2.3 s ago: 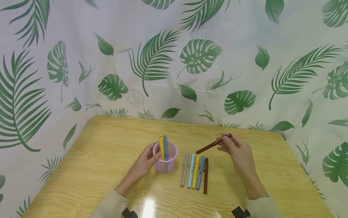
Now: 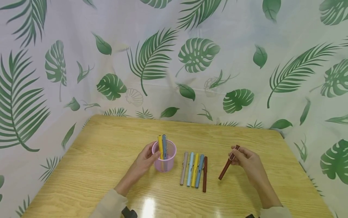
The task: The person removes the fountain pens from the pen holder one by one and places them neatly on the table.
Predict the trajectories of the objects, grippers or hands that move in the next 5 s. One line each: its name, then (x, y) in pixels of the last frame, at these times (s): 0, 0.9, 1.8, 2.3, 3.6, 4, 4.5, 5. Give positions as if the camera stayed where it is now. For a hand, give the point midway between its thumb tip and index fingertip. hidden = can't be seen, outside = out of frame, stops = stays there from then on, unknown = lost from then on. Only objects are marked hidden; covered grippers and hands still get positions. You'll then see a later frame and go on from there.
dark red fountain pen: (229, 162) (220, 171) (214, 174) (212, 175) (209, 174) stops
right hand: (232, 146) (222, 153) (216, 155) (215, 156) (194, 139) (184, 137) (171, 135) (168, 136)

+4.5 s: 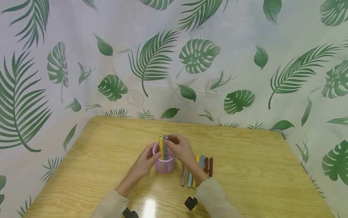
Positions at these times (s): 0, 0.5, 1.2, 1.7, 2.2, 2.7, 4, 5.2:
blue fountain pen: (166, 153) (165, 153) (171, 149) (180, 144) (190, 141) (204, 141) (234, 155) (229, 170)
right hand: (172, 136) (169, 137) (180, 136) (193, 134) (203, 133) (215, 130) (238, 139) (230, 150)

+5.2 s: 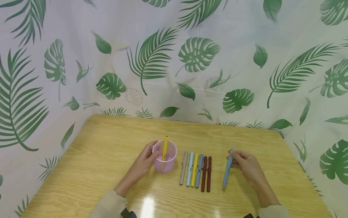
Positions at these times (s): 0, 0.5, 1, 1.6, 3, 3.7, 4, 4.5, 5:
blue fountain pen: (228, 169) (228, 169) (223, 174) (220, 176) (215, 172) stops
right hand: (229, 149) (229, 150) (224, 154) (221, 155) (204, 141) (180, 136) (174, 136) (170, 137) (174, 137)

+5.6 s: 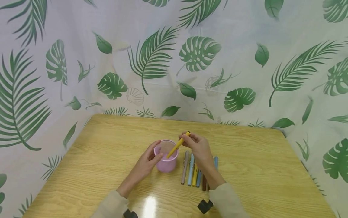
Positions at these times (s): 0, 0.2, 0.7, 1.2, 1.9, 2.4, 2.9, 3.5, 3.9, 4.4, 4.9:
yellow fountain pen: (177, 146) (181, 144) (188, 141) (199, 140) (220, 146) (232, 151) (239, 153) (238, 159) (235, 165) (230, 169) (226, 171)
right hand: (186, 134) (190, 132) (198, 130) (209, 128) (227, 133) (237, 137) (242, 139) (239, 145) (236, 146) (231, 149) (227, 151)

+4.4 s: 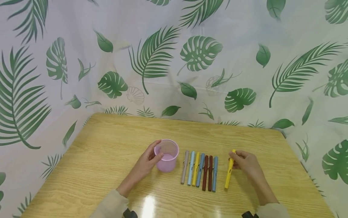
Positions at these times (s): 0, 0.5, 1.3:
yellow fountain pen: (230, 169) (226, 171) (223, 174)
right hand: (231, 150) (227, 151) (224, 155)

